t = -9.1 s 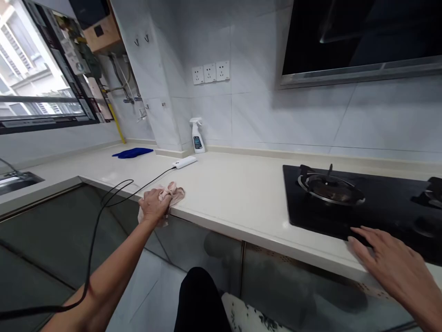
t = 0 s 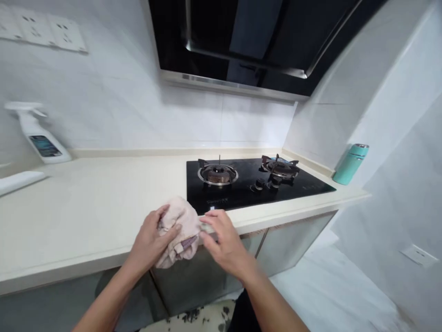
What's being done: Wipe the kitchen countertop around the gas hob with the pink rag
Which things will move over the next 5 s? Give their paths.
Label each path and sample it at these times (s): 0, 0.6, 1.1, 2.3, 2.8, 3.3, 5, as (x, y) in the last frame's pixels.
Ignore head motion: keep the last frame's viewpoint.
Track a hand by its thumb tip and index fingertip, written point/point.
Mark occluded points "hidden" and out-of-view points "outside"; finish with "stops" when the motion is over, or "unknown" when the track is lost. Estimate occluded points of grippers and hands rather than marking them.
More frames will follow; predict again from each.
pink rag: (178, 231) (185, 229) (206, 227) outside (124, 251) (211, 232) (140, 239)
white power bank with black cable: (19, 182) (19, 182) (19, 182) (19, 182) (19, 182) (19, 182) (7, 194)
left hand: (178, 223)/(170, 206) (155, 223)/(160, 214) (199, 226)/(196, 206) outside (121, 252)/(114, 246) (213, 257)/(213, 236) (38, 205)/(12, 200)
right hand: (207, 231)/(202, 219) (204, 208)/(197, 204) (228, 197)/(225, 195) (240, 202)/(237, 202) stops

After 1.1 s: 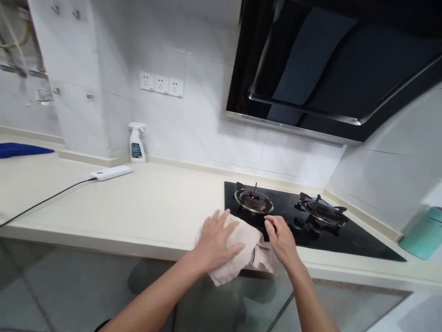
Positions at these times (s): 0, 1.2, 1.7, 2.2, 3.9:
pink rag: (237, 249) (89, 231) (166, 246) (240, 257) (178, 240)
left hand: (239, 245)/(237, 225) (92, 224)/(94, 217) (173, 245)/(167, 238) (246, 283)/(247, 261) (127, 189)/(116, 182)
right hand: (268, 225)/(264, 223) (276, 235)/(271, 234) stops

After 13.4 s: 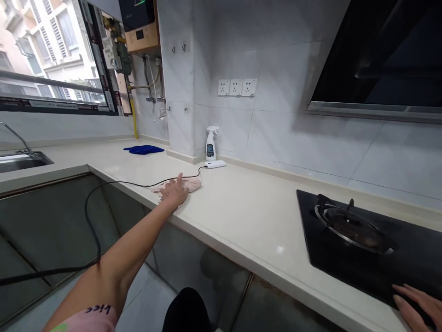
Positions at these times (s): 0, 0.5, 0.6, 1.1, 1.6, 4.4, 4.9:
pink rag: (181, 188) (197, 193) (195, 194) (197, 195) (195, 193) (287, 228) (177, 190)
left hand: (188, 188)/(181, 176) (192, 203)/(200, 195) (191, 204)/(200, 195) (192, 212)/(200, 197) (190, 208)/(200, 196) (296, 253)/(299, 240) (192, 189)/(186, 183)

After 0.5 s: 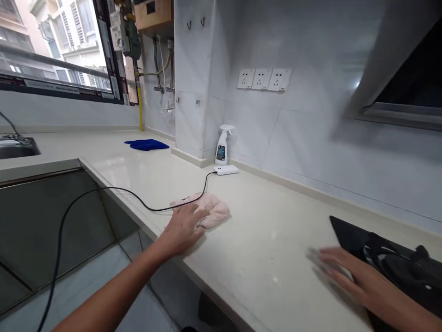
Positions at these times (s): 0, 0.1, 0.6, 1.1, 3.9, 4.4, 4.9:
pink rag: (204, 211) (202, 212) (205, 215) (202, 213) (341, 296) (180, 203) (285, 245)
white power bank with black cable: (227, 170) (227, 170) (223, 172) (229, 173) (236, 178) stops
left hand: (197, 227)/(208, 215) (196, 228)/(209, 216) (196, 239)/(209, 220) (195, 234)/(208, 219) outside/(360, 317) (199, 206)/(192, 195) (311, 278)/(297, 252)
right hand: (312, 259)/(301, 247) (281, 228)/(273, 221) (230, 178)/(226, 167) (227, 176)/(237, 170) outside unknown

